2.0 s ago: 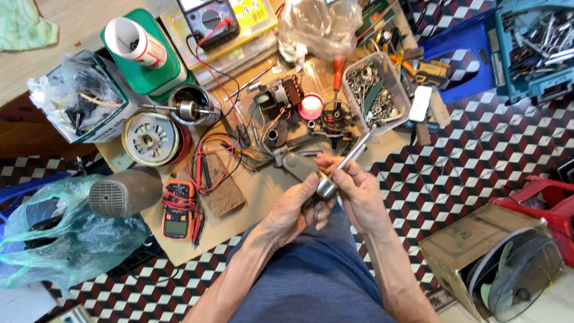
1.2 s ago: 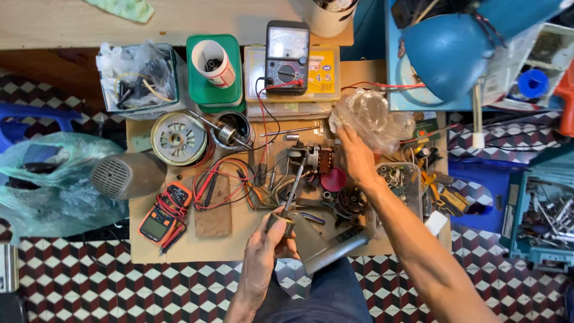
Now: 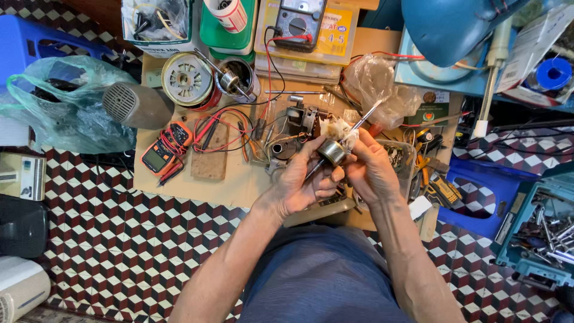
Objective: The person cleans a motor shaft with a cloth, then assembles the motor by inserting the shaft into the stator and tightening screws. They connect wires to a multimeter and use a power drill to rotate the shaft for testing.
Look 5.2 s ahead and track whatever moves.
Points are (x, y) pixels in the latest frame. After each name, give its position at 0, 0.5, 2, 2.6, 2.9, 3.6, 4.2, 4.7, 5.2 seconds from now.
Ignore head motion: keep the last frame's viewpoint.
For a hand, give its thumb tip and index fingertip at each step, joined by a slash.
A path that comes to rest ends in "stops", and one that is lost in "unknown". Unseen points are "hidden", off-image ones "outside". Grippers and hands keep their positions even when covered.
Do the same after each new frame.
steel motor rotor with shaft: (333, 151) (332, 160) (319, 158) (323, 160) (329, 164) (324, 161) (323, 158) (299, 167) (285, 156)
stained white cloth: (340, 131) (333, 145) (326, 188) (330, 187) (330, 193) (328, 193) (361, 185) (375, 174) (388, 164)
left hand: (320, 136)/(350, 159) (328, 153)/(337, 171) (315, 162)/(321, 155) (322, 163)/(321, 154) (317, 169)/(332, 153) (327, 163)/(331, 151) (318, 161)/(326, 148) (301, 167)/(301, 161) (291, 156)/(284, 148)
right hand: (354, 141)/(347, 124) (349, 148)/(343, 141) (343, 180)/(342, 173) (336, 182)/(340, 174) (349, 182)/(349, 176) (343, 185)/(345, 177) (372, 178)/(371, 173) (364, 146)/(364, 138) (330, 147)/(332, 143)

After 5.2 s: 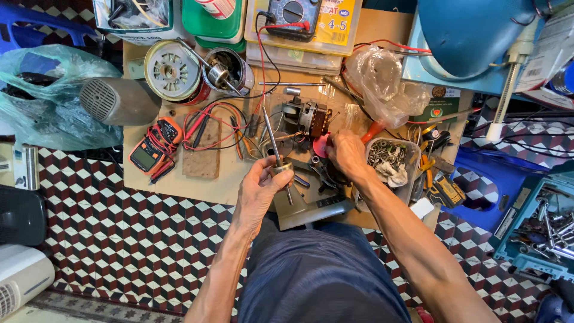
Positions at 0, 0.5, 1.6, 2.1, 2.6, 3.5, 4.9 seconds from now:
steel motor rotor with shaft: (282, 170) (282, 175) (274, 184) (275, 187) (276, 189) (280, 188) (288, 178)
round red plastic cap: (322, 145) (321, 147) (326, 148) (333, 131) stops
left hand: (288, 173)/(281, 159) (287, 180)/(281, 166) (277, 188)/(274, 174) (279, 192)/(275, 177) (281, 195)/(279, 180) (285, 191)/(281, 179) (292, 182)/(288, 172)
right hand: (329, 148)/(332, 145) (329, 146)/(331, 143) (341, 142)/(343, 143) (347, 139)/(348, 140) (351, 133)/(354, 131) (353, 137)/(358, 135) (356, 136)/(358, 133)

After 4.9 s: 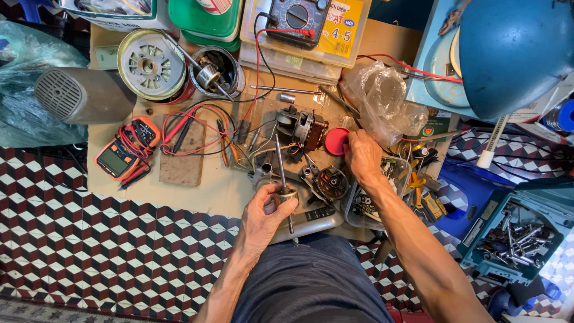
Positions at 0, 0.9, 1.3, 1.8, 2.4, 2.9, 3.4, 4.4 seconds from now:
steel motor rotor with shaft: (286, 196) (290, 203) (288, 206) (295, 212) (294, 216) (295, 219) (302, 220) (316, 209)
left hand: (293, 202)/(285, 187) (297, 212)/(290, 193) (295, 216)/(287, 197) (302, 219)/(292, 199) (301, 223)/(293, 206) (303, 225)/(294, 207) (310, 225)/(300, 204) (324, 217)/(313, 195)
right hand: (348, 145)/(350, 142) (345, 142)/(351, 133) (349, 132)/(356, 136) (334, 146)/(351, 146) (334, 148)/(356, 143) (333, 147)/(349, 148) (356, 142)/(353, 143) (360, 145)/(354, 150)

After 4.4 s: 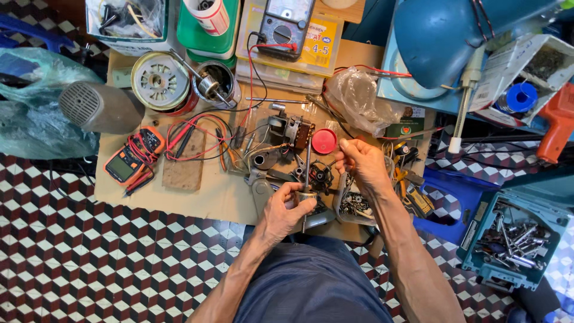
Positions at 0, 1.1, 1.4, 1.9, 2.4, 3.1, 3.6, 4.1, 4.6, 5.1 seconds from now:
steel motor rotor with shaft: (306, 197) (319, 207) (311, 198) (315, 199) (329, 187) (279, 195) (277, 195) (273, 195) stops
left hand: (312, 203)/(303, 187) (328, 216)/(320, 197) (316, 206)/(314, 185) (324, 210)/(320, 188) (337, 201)/(335, 173) (286, 205)/(275, 186) (283, 204)/(272, 186) (279, 204)/(269, 188) stops
right hand: (344, 142)/(340, 148) (357, 155)/(349, 154) (359, 158)/(351, 154) (367, 164)/(358, 161) (342, 184)/(333, 181) (330, 152)/(330, 147) (333, 153)/(331, 148) (335, 149)/(330, 141) (336, 159)/(323, 145) (329, 156)/(325, 146)

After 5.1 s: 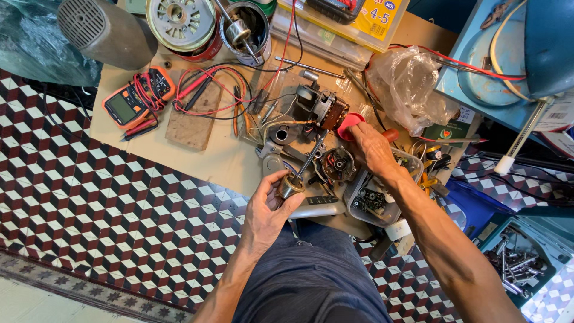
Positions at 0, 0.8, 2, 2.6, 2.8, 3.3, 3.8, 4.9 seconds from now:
steel motor rotor with shaft: (291, 186) (290, 187) (340, 189) (352, 193) (354, 197) (350, 198) (344, 193) (350, 190)
left hand: (299, 198)/(289, 174) (298, 198)/(288, 174) (344, 206)/(338, 173) (358, 210)/(352, 178) (359, 214)/(353, 181) (358, 215)/(351, 184) (354, 210)/(352, 179) (356, 206)/(353, 174)
right hand: (353, 146)/(352, 134) (354, 145)/(356, 139) (417, 149)/(411, 136) (425, 153)/(415, 147) (429, 159)/(420, 148) (425, 166)/(415, 155) (425, 169)/(418, 160) (391, 187)/(382, 171)

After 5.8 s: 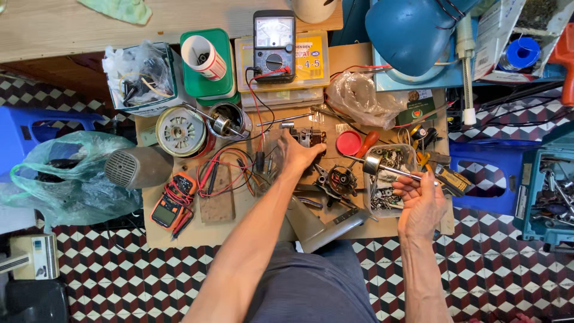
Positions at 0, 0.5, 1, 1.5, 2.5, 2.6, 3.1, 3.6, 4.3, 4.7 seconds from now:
steel motor rotor with shaft: (373, 164) (365, 164) (340, 142) (281, 122) (278, 123) (279, 124) (279, 136) (278, 138) (276, 137) (269, 134)
motor stator with copper windings: (307, 140) (300, 141) (295, 143) (268, 138) (271, 135) (271, 136) (274, 138) (271, 140) (270, 140) (261, 138)
left hand: (325, 145)/(284, 128) (319, 142)/(277, 130) (295, 138)/(284, 132) (261, 131)/(264, 129) (266, 133)/(260, 131) (267, 134)/(258, 131) (270, 138)/(259, 132) (274, 142)/(251, 133) (271, 141)/(249, 133) (262, 141)/(243, 132)
right hand: (430, 174)/(416, 174) (418, 172)/(405, 172) (386, 145)/(372, 147) (304, 120)/(300, 123) (291, 114)/(293, 118) (293, 116)/(295, 123) (290, 126)/(291, 130) (298, 129)/(302, 151) (298, 136)/(307, 143) (290, 127)/(293, 149)

